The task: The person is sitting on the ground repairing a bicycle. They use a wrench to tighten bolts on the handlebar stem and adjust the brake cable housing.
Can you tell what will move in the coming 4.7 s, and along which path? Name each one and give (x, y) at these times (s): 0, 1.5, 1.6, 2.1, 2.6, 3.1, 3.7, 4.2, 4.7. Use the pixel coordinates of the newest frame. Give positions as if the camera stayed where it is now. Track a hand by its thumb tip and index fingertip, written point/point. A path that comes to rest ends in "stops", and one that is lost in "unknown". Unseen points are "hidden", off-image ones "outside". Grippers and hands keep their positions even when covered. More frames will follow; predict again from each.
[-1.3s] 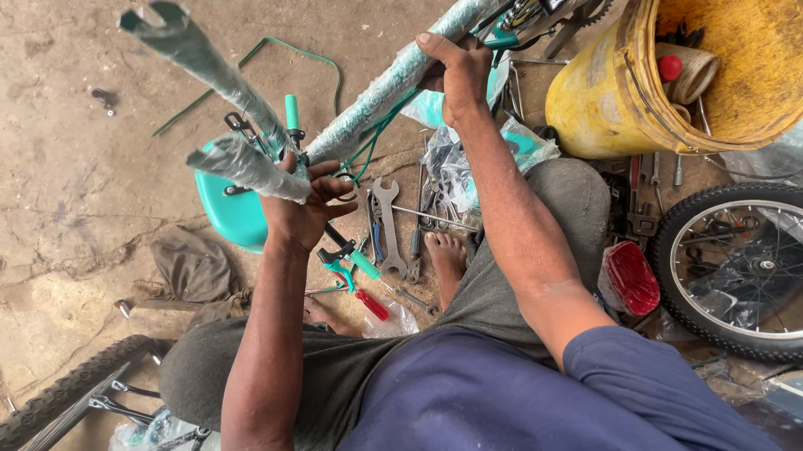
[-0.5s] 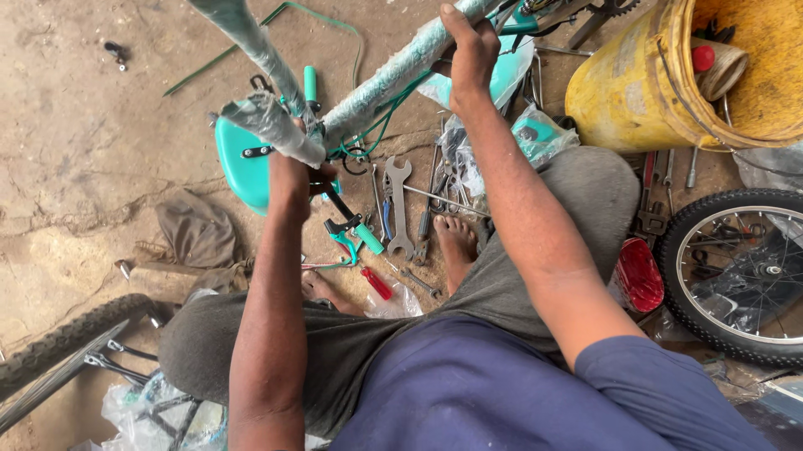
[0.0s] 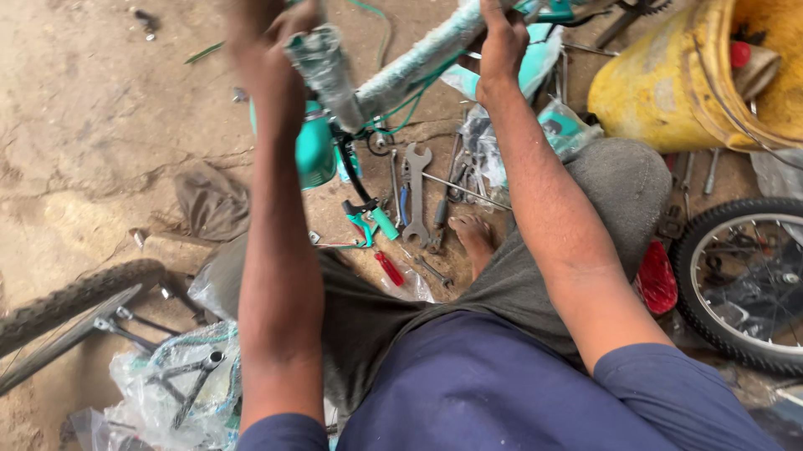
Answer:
teal bicycle frame wrapped in plastic, with basket: (399, 78) (409, 60) (409, 60) (409, 60) (409, 60) (409, 60) (409, 60) (403, 89) (394, 60)
red-handled pipe wrench: (670, 207) (670, 207) (670, 207) (670, 207) (670, 207) (693, 199) hidden hidden hidden
left hand: (300, 12)/outside (559, 121)/(545, 118) (601, 100)/(587, 96) (545, 64)/(537, 64) (489, 77)/(483, 75) (540, 153)/(549, 116) (469, 127)/(465, 125) (486, 80)/(476, 92) (480, 77)/(478, 91)
right hand: (491, 2)/(487, 6) (731, 123)/(723, 126) (718, 155)/(715, 154) (676, 142)/(691, 139) (743, 175)/(745, 177) (710, 185)/(718, 175) (515, 118)/(498, 106) outside outside

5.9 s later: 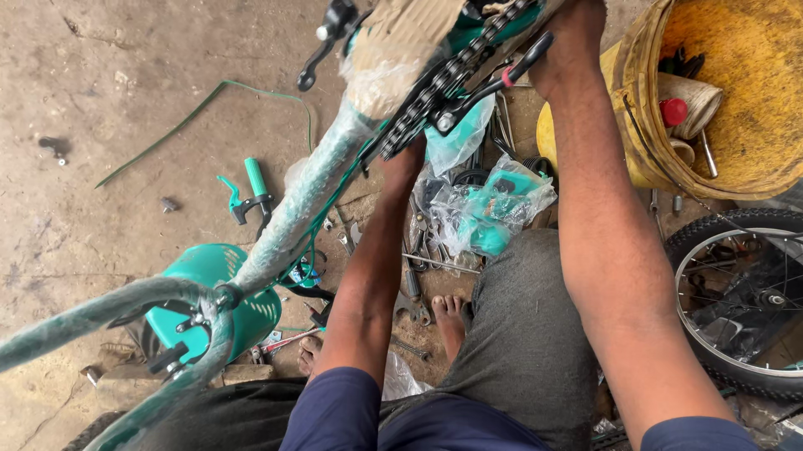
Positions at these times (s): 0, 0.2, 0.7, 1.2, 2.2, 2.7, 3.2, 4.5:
teal bicycle frame wrapped in plastic, with basket: (299, 213) (294, 215) (287, 207) (303, 234) (272, 196) (241, 264) (268, 222) (294, 200)
left hand: (417, 130)/(415, 129) (420, 150)/(408, 151) (408, 147)/(402, 134) (413, 219)/(402, 208) outside (12, 331)/(22, 332) (38, 309)/(60, 319) (58, 319)/(76, 332)
right hand: outside outside outside outside (483, 9)/(469, 13) unknown

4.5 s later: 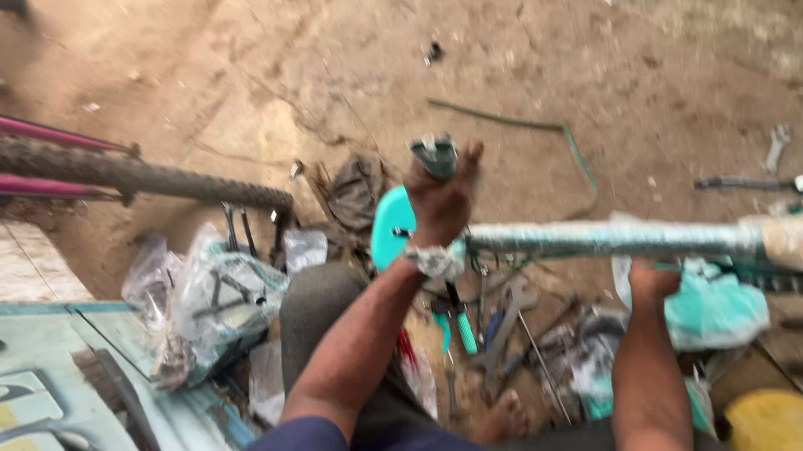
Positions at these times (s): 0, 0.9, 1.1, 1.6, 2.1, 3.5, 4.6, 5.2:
teal bicycle frame wrapped in plastic, with basket: (565, 238) (552, 247) (555, 240) (559, 243) (557, 228) (557, 228) (557, 228) (545, 205)
small silver combination wrench: (488, 300) (488, 300) (488, 300) (488, 300) (488, 300) (488, 300) hidden (543, 165)
left hand: (476, 147)/(463, 160) (493, 175)/(470, 190) (492, 177)/(468, 191) (444, 207)/(428, 180) (451, 297)/(448, 290) (418, 214)/(423, 209) (316, 186)/(326, 183) (363, 142)/(366, 146)
right hand: (638, 240)/(662, 247) (552, 246)/(568, 247) (536, 230)/(550, 239) (529, 246)/(539, 246) (538, 270)/(542, 269) (502, 261)/(508, 253) (493, 304)/(498, 297) (546, 176)/(548, 161)

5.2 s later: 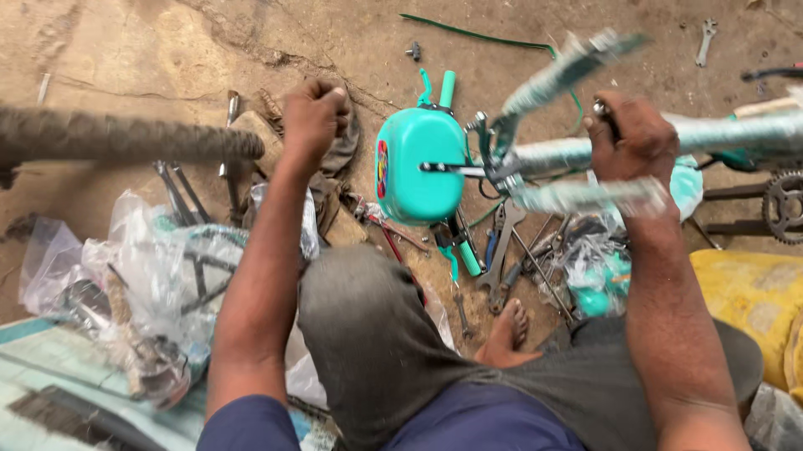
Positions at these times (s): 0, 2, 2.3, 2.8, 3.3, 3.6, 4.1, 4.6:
teal bicycle frame wrapped in plastic, with basket: (583, 153) (550, 191) (537, 173) (534, 150) (565, 141) (618, 160) stops
small silver combination wrench: (604, 115) (570, 166) (559, 143) (546, 119) (589, 130) (559, 240) (542, 262) (525, 284)
right hand: (596, 124)/(602, 108) (578, 171)/(579, 153) (572, 145)/(569, 126) (553, 131)/(554, 111) (570, 122)/(573, 115) (575, 204)/(558, 206) (490, 278)/(471, 280) (539, 248)/(517, 253)

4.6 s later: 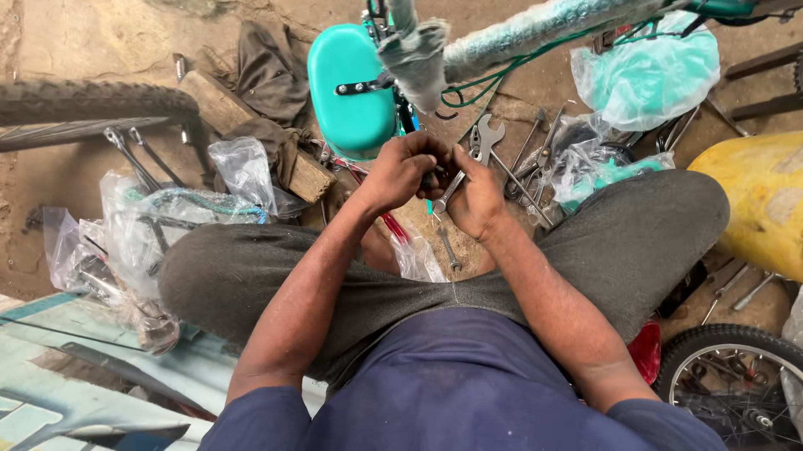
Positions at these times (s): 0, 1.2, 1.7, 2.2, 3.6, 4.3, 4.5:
teal bicycle frame wrapped in plastic, with basket: (521, 34) (521, 34) (521, 34) (521, 34) (521, 34) (527, 18) (512, 23)
small silver combination wrench: (450, 189) (483, 185) (487, 184) (488, 186) (507, 181) outside outside
black brake pad with bolt and nut: (430, 177) (452, 152) (457, 155) (458, 154) (377, 117) (358, 39) (369, 37)
left hand: (431, 165)/(443, 162) (442, 147)/(441, 141) (453, 165)/(447, 154) (448, 163)/(448, 154) (391, 127)/(385, 114) (358, 38)/(350, 28) (366, 36)/(357, 29)
right hand: (460, 148)/(435, 157) (464, 177)/(464, 170) (465, 170)/(471, 165) (462, 172)/(469, 159) (481, 179)/(476, 174) outside outside

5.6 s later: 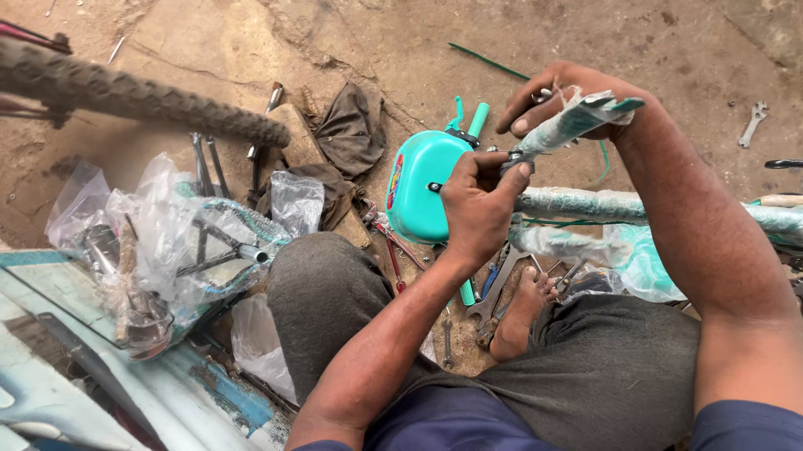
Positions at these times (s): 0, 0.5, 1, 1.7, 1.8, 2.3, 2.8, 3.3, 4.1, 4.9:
teal bicycle frame wrapped in plastic, with basket: (590, 205) (603, 184) (600, 187) (598, 184) (598, 187) (595, 190) (602, 194) (596, 199) (596, 200) (607, 208)
small silver combination wrench: (542, 96) (523, 89) (518, 93) (502, 105) (496, 112) (499, 110) (502, 108) (501, 105) (508, 105) (517, 102)
left hand: (520, 168)/(506, 160) (513, 167)/(496, 158) (510, 166)/(497, 157) (506, 168)/(492, 161) (505, 168)/(491, 161) (503, 170)/(488, 164) (504, 170)/(490, 163) (508, 170)/(489, 158) (511, 162)/(513, 176) (501, 156)/(512, 179)
right hand: (515, 134)/(502, 127) (508, 138)/(492, 136) (511, 135)/(501, 139) (494, 145)/(493, 151) (485, 149)/(493, 153) (478, 121)/(462, 122) (490, 147)/(475, 146) (492, 153)/(468, 149) (514, 153)/(510, 152) (517, 149)/(511, 149)

